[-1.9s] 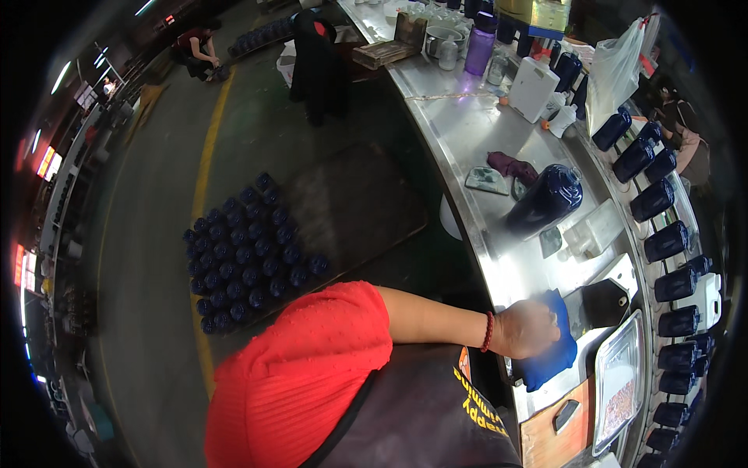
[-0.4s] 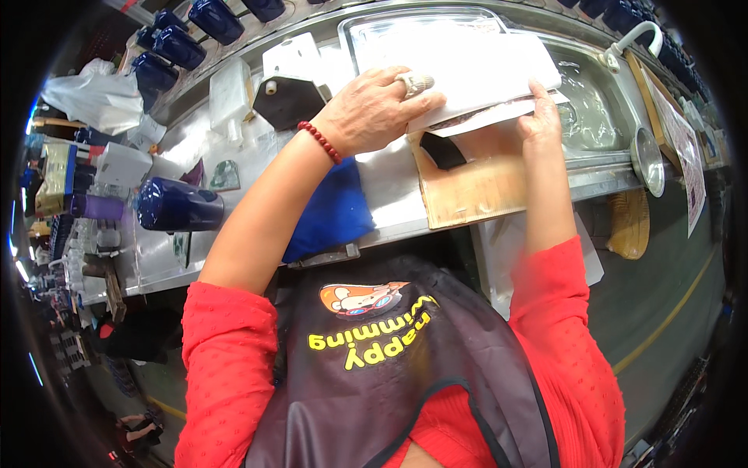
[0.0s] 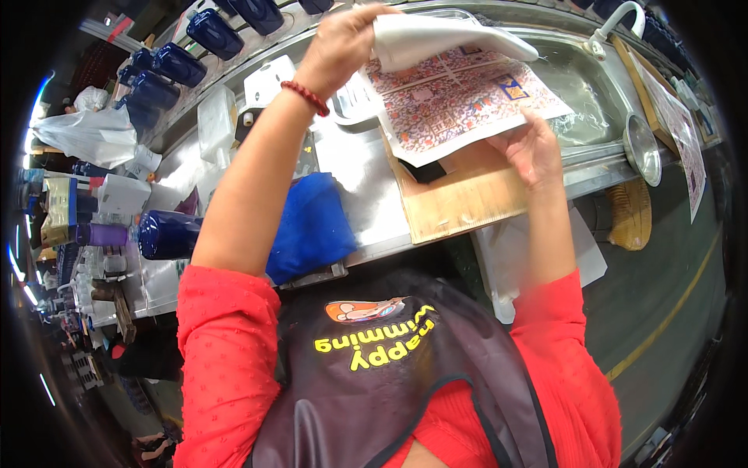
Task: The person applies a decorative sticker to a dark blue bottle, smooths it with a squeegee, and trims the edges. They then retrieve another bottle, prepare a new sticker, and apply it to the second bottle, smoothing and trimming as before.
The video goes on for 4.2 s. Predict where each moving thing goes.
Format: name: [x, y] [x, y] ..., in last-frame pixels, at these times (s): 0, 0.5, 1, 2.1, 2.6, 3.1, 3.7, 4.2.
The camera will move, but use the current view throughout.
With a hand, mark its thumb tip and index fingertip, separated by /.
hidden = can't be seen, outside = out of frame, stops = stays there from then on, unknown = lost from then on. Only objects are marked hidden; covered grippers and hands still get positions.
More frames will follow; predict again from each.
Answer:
patterned decal sheet with white backing: [456, 88] [447, 104] [443, 118] [444, 85] [449, 60] [462, 91] [438, 108] [439, 94]
ornate sticker with blue and gold label: [491, 94] [507, 116] [507, 144] [535, 66] [513, 0] outside [379, 40] hidden
left hand: [381, 38]/[395, 22] outside outside/[350, 2] outside [339, 52]/[345, 57] [503, 193]/[506, 183] [517, 220]/[534, 220] [483, 135]/[499, 116]
right hand: [521, 105]/[505, 93] [536, 155]/[525, 137] [521, 187]/[511, 162] [577, 94]/[558, 75] outside outside outside [603, 83]/[598, 76]

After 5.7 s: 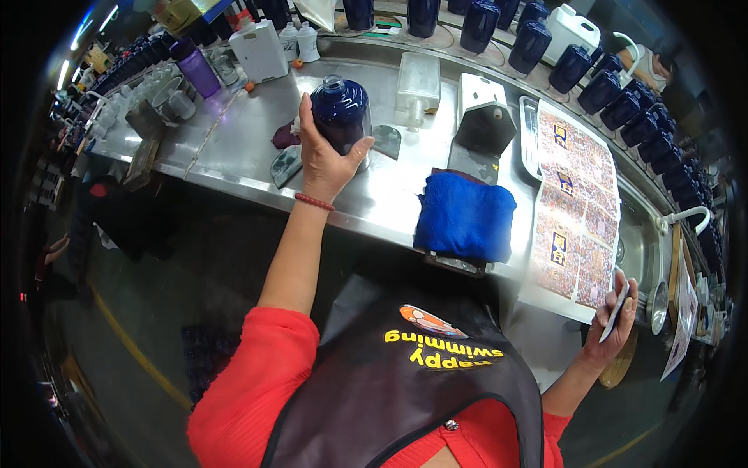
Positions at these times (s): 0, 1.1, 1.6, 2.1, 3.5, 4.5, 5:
dark blue bottle: [340, 115] [479, 177] [483, 170] [486, 165] stops
left hand: [374, 140]/[302, 96] [475, 136]/[488, 147] [488, 141]/[482, 139] stops
right hand: [628, 306]/[629, 281] [496, 247]/[512, 192] [540, 217]/[541, 178] [552, 129]/[557, 111] [558, 125]/[561, 121] stops

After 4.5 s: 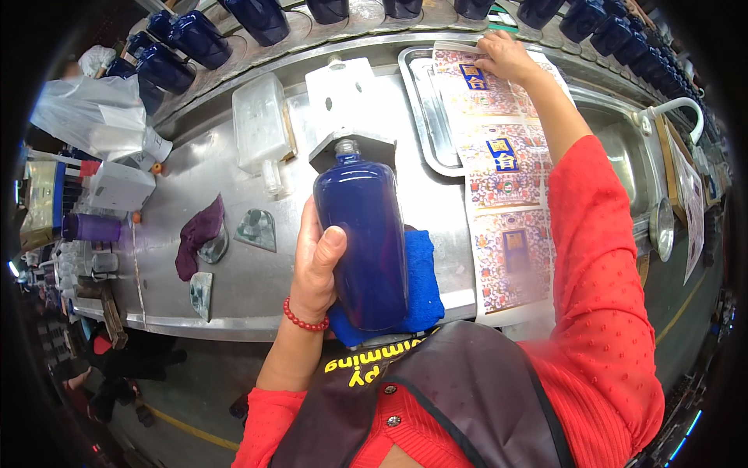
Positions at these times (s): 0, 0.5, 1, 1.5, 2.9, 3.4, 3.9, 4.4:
dark blue bottle: [362, 240] [362, 240] [362, 241] [357, 238] [380, 202] [380, 204] [381, 212] [375, 222]
ornate sticker with blue and gold label: [473, 77] [475, 75] [483, 75] [596, 91] hidden hidden [568, 150] [529, 269]
left hand: [338, 228]/[346, 182] [338, 228]/[346, 183] [338, 228]/[348, 184] [330, 221]/[340, 187] [411, 278]/[352, 227] [406, 275]/[337, 225] [400, 295]/[333, 242] [394, 305]/[336, 250]
right hand: [480, 61]/[482, 51] [478, 56]/[481, 51] [495, 52]/[498, 48] [614, 95]/[610, 103] [399, 258]/[398, 251] [456, 182]/[452, 173] [590, 72]/[574, 60] [562, 118]/[539, 90]

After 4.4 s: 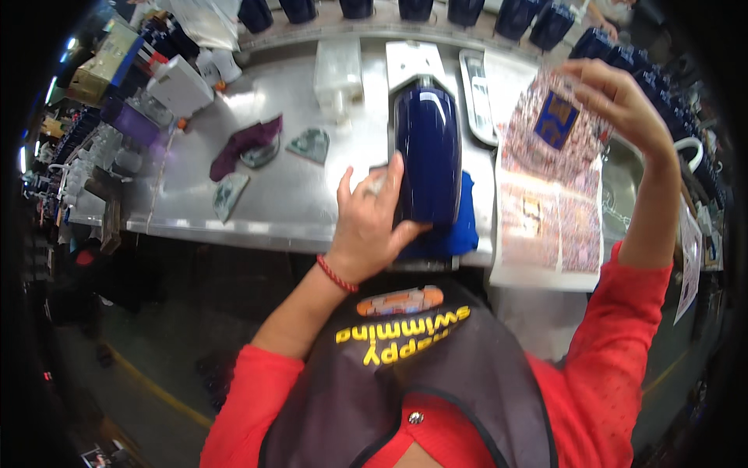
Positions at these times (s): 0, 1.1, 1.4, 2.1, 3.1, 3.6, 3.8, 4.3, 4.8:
ornate sticker with blue and gold label: [554, 123] [490, 177] [448, 191] [431, 163] stops
left hand: [426, 229]/[395, 155] [460, 165]/[469, 96] [415, 141]/[415, 150] [392, 111]/[394, 124] [414, 195]/[400, 118] [415, 209]/[400, 120] [410, 208]/[393, 121] [421, 192]/[398, 112] [417, 197]/[398, 113]
right hand: [573, 92]/[560, 81] [535, 177]/[549, 172] [485, 154]/[502, 152] [457, 112]/[468, 124] [448, 191]/[457, 131] [447, 223]/[456, 132] [448, 224]/[459, 132] [444, 188]/[454, 117] [444, 196]/[457, 119]

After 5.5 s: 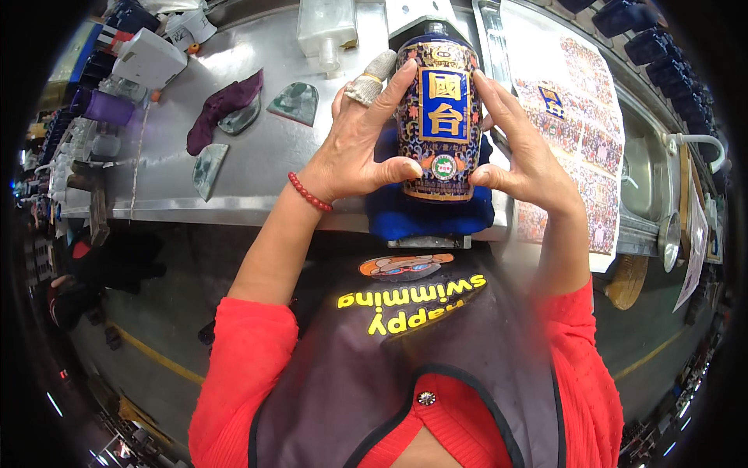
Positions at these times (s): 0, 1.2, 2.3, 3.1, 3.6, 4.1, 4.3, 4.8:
right hand: [464, 188]/[474, 78] [464, 203]/[474, 76] [464, 189]/[478, 67] [470, 202]/[482, 70] [467, 206]/[478, 69] [471, 209]/[489, 81] stops

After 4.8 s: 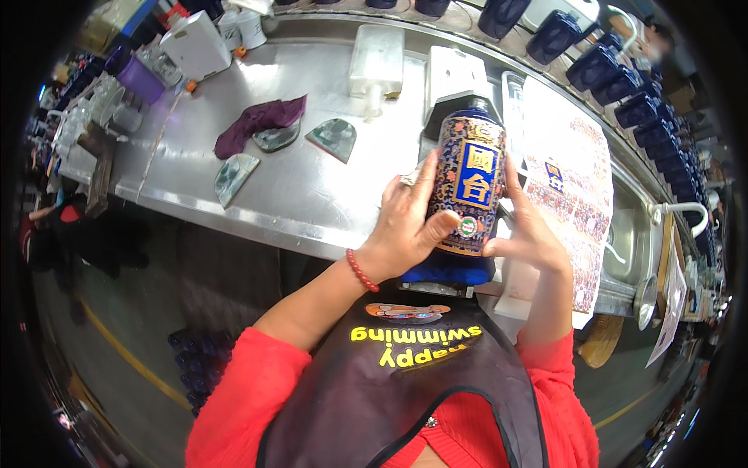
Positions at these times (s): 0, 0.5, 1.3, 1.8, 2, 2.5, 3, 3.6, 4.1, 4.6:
ornate sticker with blue and gold label: [475, 184] [460, 182] [455, 178] [455, 178] [456, 177] [454, 181] [452, 182] [462, 183] stops
left hand: [458, 222]/[429, 153] [443, 222]/[418, 146] [446, 237]/[412, 142] [446, 237]/[414, 141] [450, 238]/[416, 140] [449, 265]/[408, 154] [445, 197]/[416, 128] [456, 182]/[437, 110] [475, 184]/[471, 118] [448, 236]/[469, 126]
right hand: [477, 259]/[507, 152] [451, 261]/[497, 193] [445, 275]/[489, 217] [436, 297]/[477, 234] [440, 296]/[479, 236] [466, 226]/[493, 173] [473, 200]/[491, 153] [480, 193]/[498, 139] [478, 190]/[493, 139] [468, 245]/[496, 142]

